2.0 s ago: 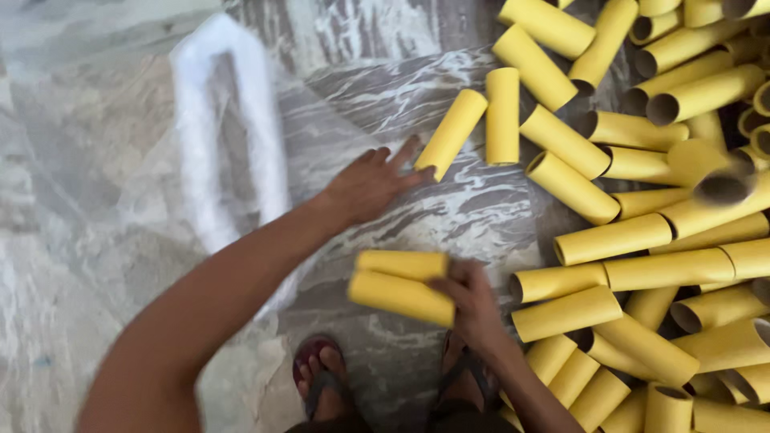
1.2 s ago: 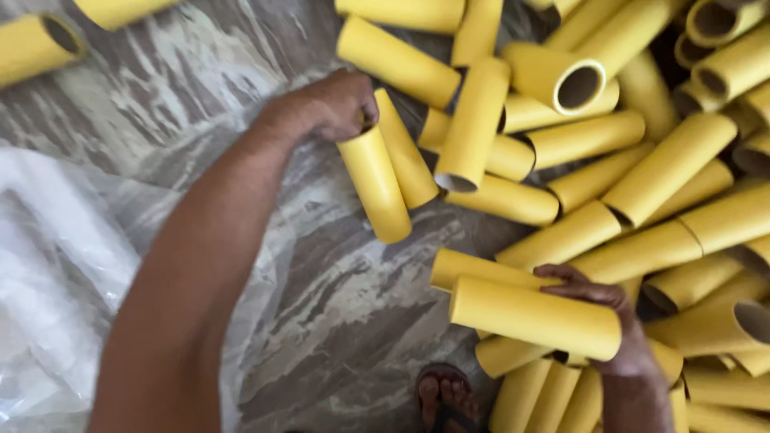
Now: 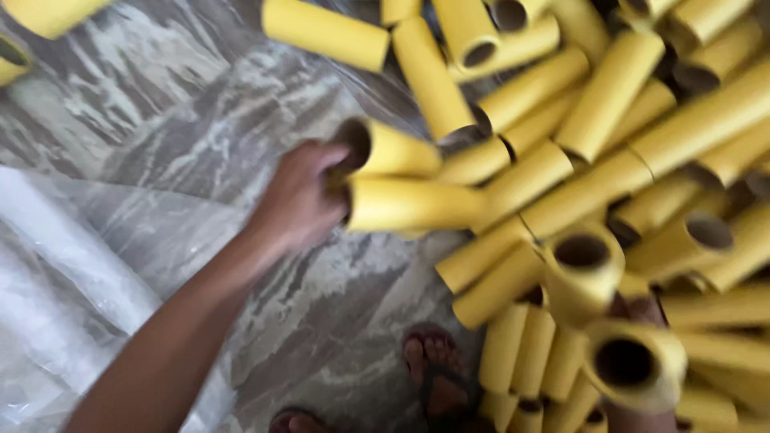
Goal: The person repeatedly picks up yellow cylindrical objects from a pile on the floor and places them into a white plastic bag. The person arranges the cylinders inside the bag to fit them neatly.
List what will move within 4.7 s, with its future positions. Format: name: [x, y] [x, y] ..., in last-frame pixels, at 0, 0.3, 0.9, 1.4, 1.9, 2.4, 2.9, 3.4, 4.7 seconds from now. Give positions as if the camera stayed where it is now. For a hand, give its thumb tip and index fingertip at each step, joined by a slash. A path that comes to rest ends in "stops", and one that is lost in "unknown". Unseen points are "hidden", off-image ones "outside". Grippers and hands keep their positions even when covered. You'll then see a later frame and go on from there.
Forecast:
white plastic bag: [72, 307] [72, 307] [72, 307] [72, 307] [236, 352] [313, 345] [238, 391] [250, 363] [212, 388]
bunch of yellow tubes: [608, 319] [511, 242] [510, 225] [524, 282] [299, 308] [330, 271] [269, 318] [250, 343] [202, 394]
pair of yellow tubes: [403, 180] [266, 368] outside [137, 352] outside outside outside [306, 397] hidden
left hand: [342, 198]/[354, 160] [267, 376]/[282, 364] outside [218, 346]/[202, 339] outside/[294, 427] [276, 386]/[259, 371] outside [263, 400]/[258, 368] [273, 422]/[246, 388]
right hand: [539, 245]/[530, 211] [555, 227]/[563, 169] [511, 211]/[502, 191] [528, 267]/[526, 239] [346, 349]/[333, 344] [365, 323]/[346, 304] [290, 406]/[271, 398] [337, 384]/[306, 369] [312, 348]/[309, 310]

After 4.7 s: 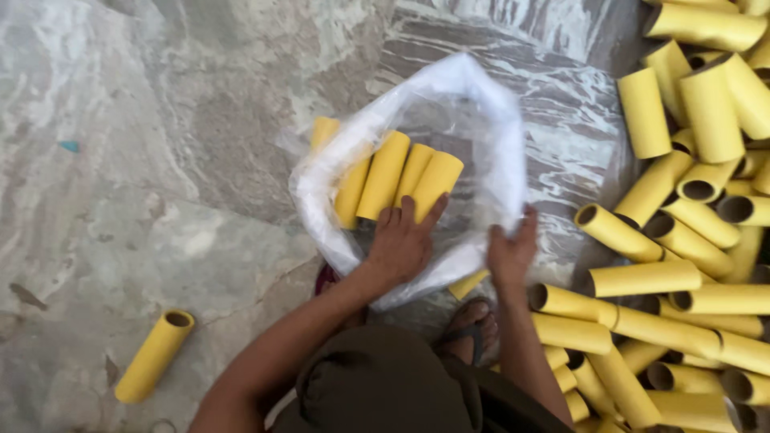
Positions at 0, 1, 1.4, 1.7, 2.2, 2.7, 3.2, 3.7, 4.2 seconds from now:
white plastic bag: [411, 180] [435, 196] [430, 186] [426, 196] [420, 198] [420, 198] [419, 200] [415, 190] [411, 183]
bunch of yellow tubes: [385, 178] [392, 189] [395, 170] [384, 178] [373, 172] [365, 175] stops
yellow cardboard tube: [469, 284] [469, 284] [469, 284] [469, 284] [509, 280] [405, 202] [443, 188] [437, 189] [430, 179]
left hand: [424, 240]/[441, 202] [358, 222]/[344, 186] [346, 179]/[317, 139] [351, 187]/[315, 161] [412, 229]/[422, 219] [422, 238]/[415, 187] [443, 223]/[459, 190] [464, 257]/[481, 218] [465, 226]/[472, 179]
right hand: [498, 223]/[531, 199] [344, 214]/[338, 180] [384, 215]/[426, 183] [415, 215]/[433, 188] [484, 284]/[540, 274] [443, 226]/[495, 192] [470, 240]/[524, 205] [486, 247]/[525, 208] [505, 248]/[532, 197]

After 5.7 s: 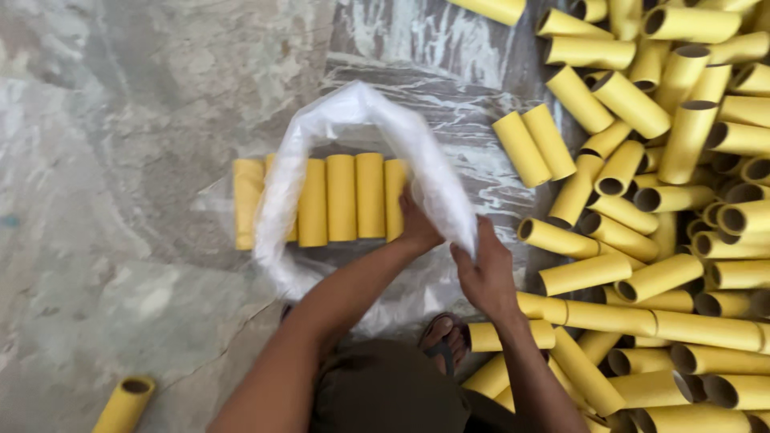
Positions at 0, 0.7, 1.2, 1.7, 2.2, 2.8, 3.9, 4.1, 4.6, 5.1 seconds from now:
white plastic bag: [361, 207] [336, 215] stops
bunch of yellow tubes: [534, 146] [534, 146] [534, 100] [506, 146] [462, 324] [498, 280] [486, 276] [460, 275] [345, 291] [367, 253]
bunch of yellow tubes: hidden [609, 234] [635, 194] [592, 310] [554, 353] outside [549, 341] [599, 379] outside [485, 283]
left hand: [458, 239]/[451, 203] [523, 105]/[523, 41] [525, 115]/[534, 104] [496, 126]/[514, 120] [444, 294]/[456, 282] [506, 295]/[507, 291] [438, 253]/[443, 250] [397, 238]/[399, 251] [299, 299]/[306, 277] [357, 258]/[340, 238]
right hand: [457, 243]/[469, 217] [610, 264]/[625, 252] [620, 234]/[629, 226] [618, 329]/[622, 311] [549, 359]/[550, 340] outside [554, 350]/[550, 337] [640, 406]/[639, 385] [639, 364]/[642, 335] [494, 320]/[537, 291]

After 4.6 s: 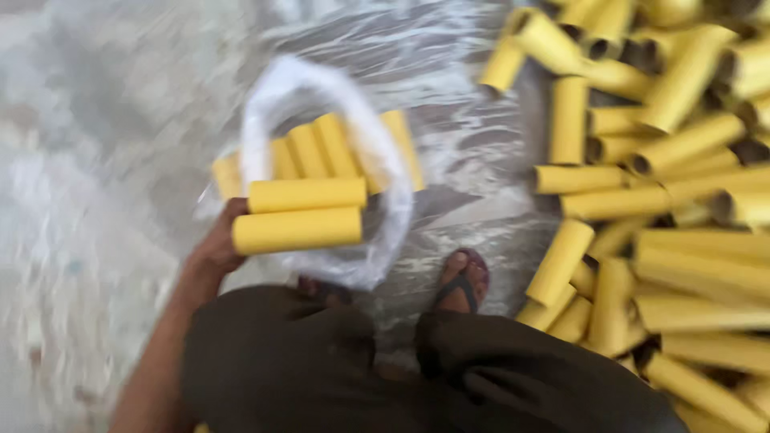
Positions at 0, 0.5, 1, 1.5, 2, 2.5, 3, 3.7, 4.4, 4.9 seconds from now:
white plastic bag: [325, 168] [325, 168] [325, 168] [306, 150] [280, 146] [299, 145] [284, 147] [293, 133] [288, 145] [308, 144]
bunch of yellow tubes: [301, 214] [299, 172] [280, 138] [245, 139] [245, 139] [245, 139] [268, 132] [319, 130] [340, 125] [312, 149]
bunch of yellow tubes: [698, 277] [451, 183] [337, 144] [281, 152] [227, 143] [219, 157] [214, 162] [251, 153] stops
left hand: [273, 235]/[276, 216] [310, 185]/[291, 172] [327, 214]/[313, 174] [233, 184]/[223, 183] [196, 196]/[154, 173] [269, 198]/[236, 162] [261, 206]/[262, 158] [379, 170]/[382, 151] [378, 156]/[382, 126] [228, 217]/[178, 203]
right hand: [634, 220]/[642, 193] [475, 218]/[507, 176] [359, 195]/[355, 175] [335, 199]/[323, 185] [261, 211]/[259, 206] [399, 149]/[404, 120] [326, 177]/[307, 122] [432, 113]/[444, 113] [431, 134]/[438, 120] [432, 138]/[437, 105]

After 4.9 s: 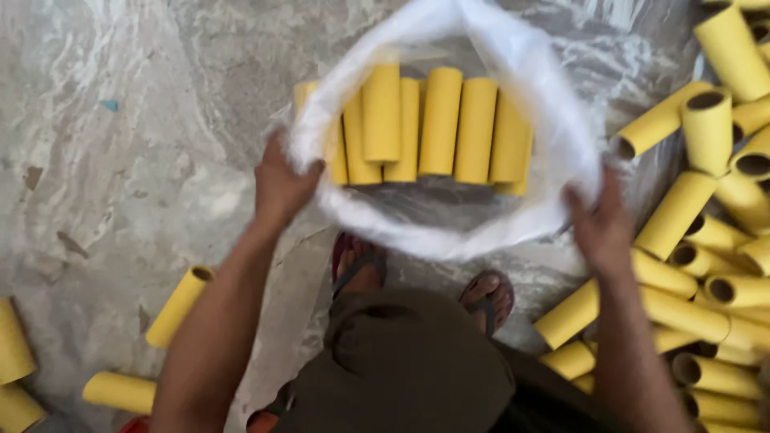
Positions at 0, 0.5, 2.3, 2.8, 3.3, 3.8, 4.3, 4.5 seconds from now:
white plastic bag: [445, 130] [441, 121] hidden [390, 145] [446, 151] [444, 156] [418, 147] [417, 148]
bunch of yellow tubes: [493, 132] [493, 132] [493, 132] [493, 132] [493, 132] [474, 154] [451, 160] [454, 160]
bunch of yellow tubes: [399, 118] [399, 118] [399, 118] [360, 135] [392, 144] [387, 131] stops
left hand: [321, 162]/[273, 120] [266, 85]/[277, 98] unknown
right hand: [569, 187]/[590, 158] [596, 209]/[577, 219] [353, 231]/[327, 182] [513, 213]/[540, 187] [591, 209]/[615, 181] [598, 221]/[611, 189] [577, 214]/[589, 173] [561, 214]/[579, 173]

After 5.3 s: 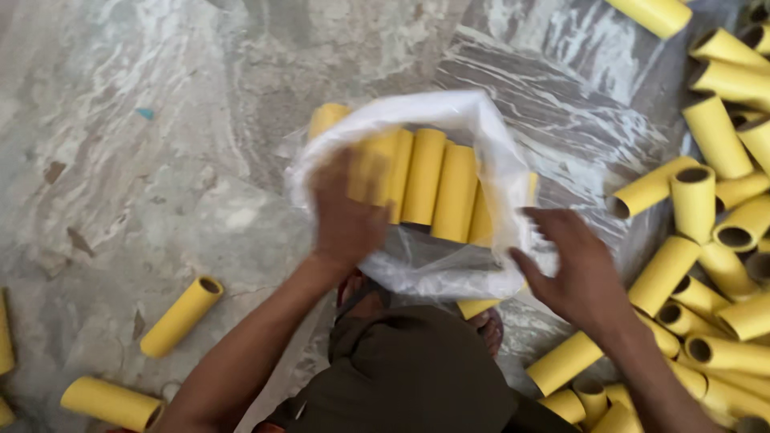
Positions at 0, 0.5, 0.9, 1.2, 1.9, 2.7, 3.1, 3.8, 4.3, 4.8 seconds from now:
white plastic bag: [411, 192] [400, 200] [391, 201] [408, 192] [440, 205] [441, 193] [458, 202] [458, 189] [532, 170] [506, 209]
bunch of yellow tubes: [379, 168] [351, 182] [380, 188] [394, 176] [411, 190] stops
yellow cardboard tube: [481, 306] [481, 306] [481, 306] [481, 306] [504, 320] [536, 260] [542, 208] [701, 270] stops
left hand: [391, 200]/[385, 160] [280, 177]/[276, 147] [414, 272]/[422, 216] [415, 227]/[441, 203] [486, 273]/[509, 239] [485, 280]/[505, 222] [541, 246]/[557, 203] [368, 146]/[358, 152] [376, 120]/[370, 96] [381, 150]/[367, 144]
right hand: [515, 255]/[530, 213] [357, 234]/[348, 177] [412, 268]/[409, 220] [493, 241]/[524, 214] [534, 290]/[554, 277] [542, 243]/[586, 214] [595, 254]/[625, 235] [566, 241]/[562, 239] [708, 243]/[689, 226] [634, 273]/[639, 263]

